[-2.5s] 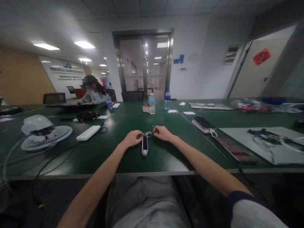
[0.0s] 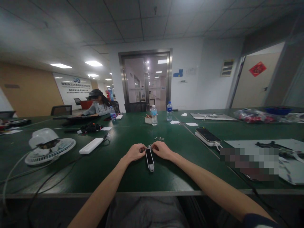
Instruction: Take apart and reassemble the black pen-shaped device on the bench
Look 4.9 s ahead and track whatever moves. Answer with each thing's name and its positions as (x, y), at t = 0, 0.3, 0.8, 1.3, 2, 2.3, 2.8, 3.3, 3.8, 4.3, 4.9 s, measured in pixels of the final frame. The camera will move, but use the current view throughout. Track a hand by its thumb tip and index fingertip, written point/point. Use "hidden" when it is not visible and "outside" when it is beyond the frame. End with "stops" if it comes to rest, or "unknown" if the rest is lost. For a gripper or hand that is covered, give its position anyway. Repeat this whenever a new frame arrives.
right hand: (154, 149)/(152, 148) (153, 149)/(152, 148) (153, 149)/(152, 148) (153, 147)/(152, 145) (165, 139)/(161, 137) (163, 137)/(160, 137) (161, 137)/(160, 137) (161, 140)/(160, 139) (158, 138)/(157, 137) stops

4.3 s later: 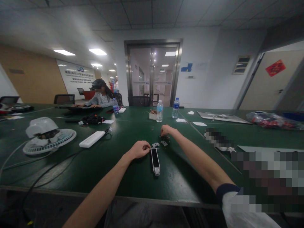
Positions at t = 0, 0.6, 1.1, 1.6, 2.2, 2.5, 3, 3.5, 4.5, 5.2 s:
tiny metal part: hidden hidden hidden hidden (164, 131) (162, 136) (160, 139) (161, 141) (158, 143) (158, 145)
left hand: (149, 150)/(151, 150) (149, 150)/(151, 150) (149, 150)/(151, 150) (149, 150)/(150, 150) (147, 145)/(150, 144) (161, 142)/(161, 137) (159, 143)/(159, 141) (160, 145)/(161, 143) (157, 145)/(158, 143) (157, 144)/(158, 142)
right hand: (163, 137)/(162, 136) (162, 137)/(161, 136) (161, 137)/(160, 136) (161, 137)/(160, 136) (164, 134)/(164, 133) (163, 137)/(163, 138) (159, 142)/(158, 142) (160, 144)/(161, 145) (168, 141)/(165, 141) (170, 141)/(168, 142)

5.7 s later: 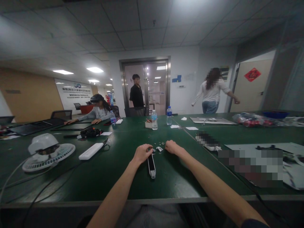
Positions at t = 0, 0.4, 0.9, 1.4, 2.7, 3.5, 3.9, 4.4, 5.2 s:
right hand: (166, 148)/(167, 149) (167, 149)/(167, 147) (168, 150)/(170, 151) (166, 150)/(164, 150) (161, 145)/(161, 145) (162, 145)/(160, 145) (165, 151)/(165, 152) (159, 148)/(158, 148) (154, 148)/(155, 148)

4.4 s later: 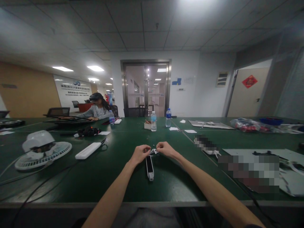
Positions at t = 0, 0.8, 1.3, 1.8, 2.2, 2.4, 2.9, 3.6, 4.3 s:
right hand: (157, 149)/(157, 150) (152, 149)/(153, 149) (163, 147)/(162, 145) (161, 145)/(162, 146) (157, 145)/(157, 146) (152, 146)/(151, 149) stops

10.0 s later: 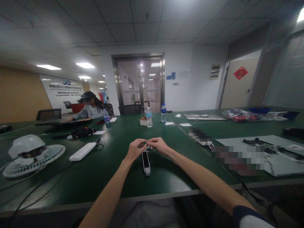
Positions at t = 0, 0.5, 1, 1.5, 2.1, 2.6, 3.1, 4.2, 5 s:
tiny metal part: (147, 142) (145, 142) (137, 153) (138, 152) hidden hidden hidden hidden hidden
left hand: (146, 145)/(147, 141) (144, 144)/(145, 141) (137, 153)/(137, 152) (138, 154)/(139, 153) (141, 154)/(142, 153) (139, 155)/(139, 151) (136, 146)/(136, 150) (135, 144)/(135, 146) (134, 145)/(135, 147)
right hand: (148, 144)/(146, 143) (149, 142)/(148, 142) (159, 146)/(157, 147) (151, 151)/(151, 152) (149, 152)/(149, 154) (161, 139)/(160, 139) (161, 140)/(158, 137) (162, 139)/(160, 138) (156, 139)/(156, 139)

